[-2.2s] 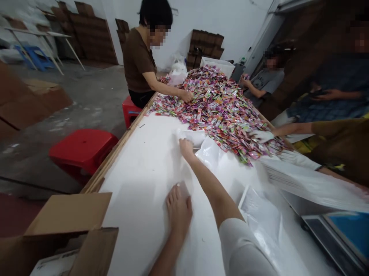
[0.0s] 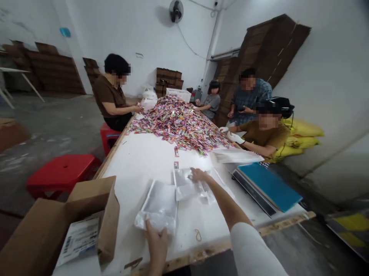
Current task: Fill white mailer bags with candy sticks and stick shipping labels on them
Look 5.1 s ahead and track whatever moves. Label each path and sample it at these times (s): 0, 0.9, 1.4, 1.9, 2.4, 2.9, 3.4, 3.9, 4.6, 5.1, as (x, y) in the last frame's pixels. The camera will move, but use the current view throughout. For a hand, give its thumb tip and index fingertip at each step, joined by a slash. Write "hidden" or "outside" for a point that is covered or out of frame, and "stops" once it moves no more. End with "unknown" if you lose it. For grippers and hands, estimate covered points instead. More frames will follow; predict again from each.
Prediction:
filled white mailer bag: (158, 207) (150, 210) (145, 207) stops
filled white mailer bag: (187, 184) (169, 201) stops
filled white mailer bag: (212, 186) (199, 203) (194, 207) stops
strip of shipping labels: (81, 242) (81, 242) (81, 242) outside outside outside outside outside outside outside
single shipping label: hidden hidden hidden outside outside outside (218, 199) (194, 210) (213, 214) (213, 214)
single shipping label: hidden hidden hidden hidden hidden hidden outside outside outside (185, 191)
left hand: (162, 224)/(148, 214) (162, 229)/(147, 221) outside outside outside outside outside outside outside outside
right hand: (189, 174)/(192, 167) (198, 208)/(203, 198) (132, 251)/(134, 244) outside outside outside (217, 196)/(223, 197) (193, 205)/(205, 193) outside (182, 183)/(183, 185)

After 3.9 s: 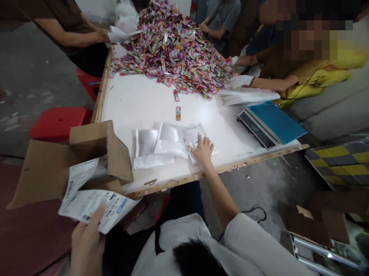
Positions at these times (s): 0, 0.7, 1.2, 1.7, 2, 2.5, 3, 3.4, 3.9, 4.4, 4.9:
filled white mailer bag: (171, 141) (171, 141) (171, 141) (171, 141) (171, 141) (172, 142) (198, 141) (194, 139) stops
strip of shipping labels: (95, 205) (100, 213) (90, 209) (93, 206) (93, 208) (97, 210) (103, 212) (110, 214) (102, 198) (99, 200) (97, 200)
single shipping label: (197, 149) (216, 150) stops
single shipping label: (100, 209) (101, 218) (188, 132) (190, 134) (178, 140) (175, 144) (201, 142) (195, 139) stops
single shipping label: hidden hidden (86, 210) (89, 207) (88, 211) (91, 214) (88, 226) (93, 243) (98, 220) (214, 154) (148, 155)
left hand: (111, 203)/(103, 203) (106, 219)/(113, 213) (103, 209)/(99, 206) (106, 208)/(101, 203) (106, 210)/(101, 206) (105, 213)/(100, 209) (106, 221)/(109, 212) (116, 230)/(122, 217) (108, 208)/(104, 204) (106, 204)/(106, 209) (89, 207)/(87, 207)
right hand: (195, 145)/(208, 135) (126, 220)/(119, 227) (184, 125)/(185, 127) (188, 138)/(194, 138) (184, 142)/(199, 136) (171, 143)/(184, 135) (200, 148)/(215, 136) (118, 211)/(112, 195) (131, 213)/(119, 218) (207, 122)/(202, 114) (145, 152)/(138, 143)

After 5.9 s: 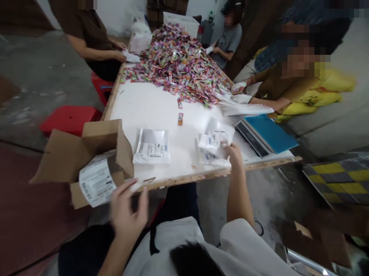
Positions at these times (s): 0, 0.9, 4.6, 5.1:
filled white mailer bag: (216, 136) (157, 136) hidden hidden
filled white mailer bag: (213, 154) (171, 155) hidden hidden
single shipping label: (153, 150) (158, 166) hidden hidden
left hand: (154, 186)/(147, 177) (163, 152)/(152, 152) unknown
right hand: (218, 144)/(219, 146) (176, 158)/(174, 154) unknown

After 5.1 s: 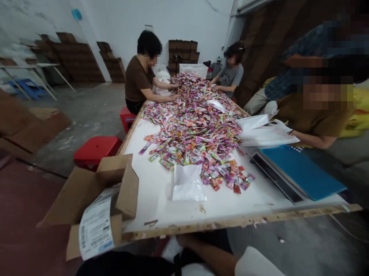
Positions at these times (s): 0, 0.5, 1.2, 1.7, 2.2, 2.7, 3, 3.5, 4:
filled white mailer bag: (189, 182) (190, 185) (187, 186) (161, 162) (142, 144) stops
stack of empty white mailers: hidden hidden hidden hidden hidden hidden hidden (265, 136) (178, 193)

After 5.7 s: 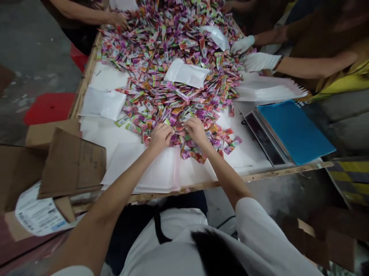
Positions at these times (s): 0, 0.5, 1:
handful of colorful candy sticks: (179, 129) (208, 121) (208, 107)
left hand: (173, 131)/(173, 134) (164, 126)/(158, 123) (161, 114)/(158, 107)
right hand: (188, 124)/(183, 124) (205, 125)/(204, 123) (199, 110)/(199, 104)

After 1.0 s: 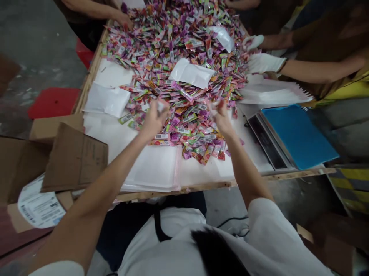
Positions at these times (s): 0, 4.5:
handful of colorful candy sticks: (212, 108) (231, 114)
left hand: (164, 114)/(162, 107) (198, 129)/(194, 124)
right hand: (203, 111)/(203, 105) (220, 123)/(224, 117)

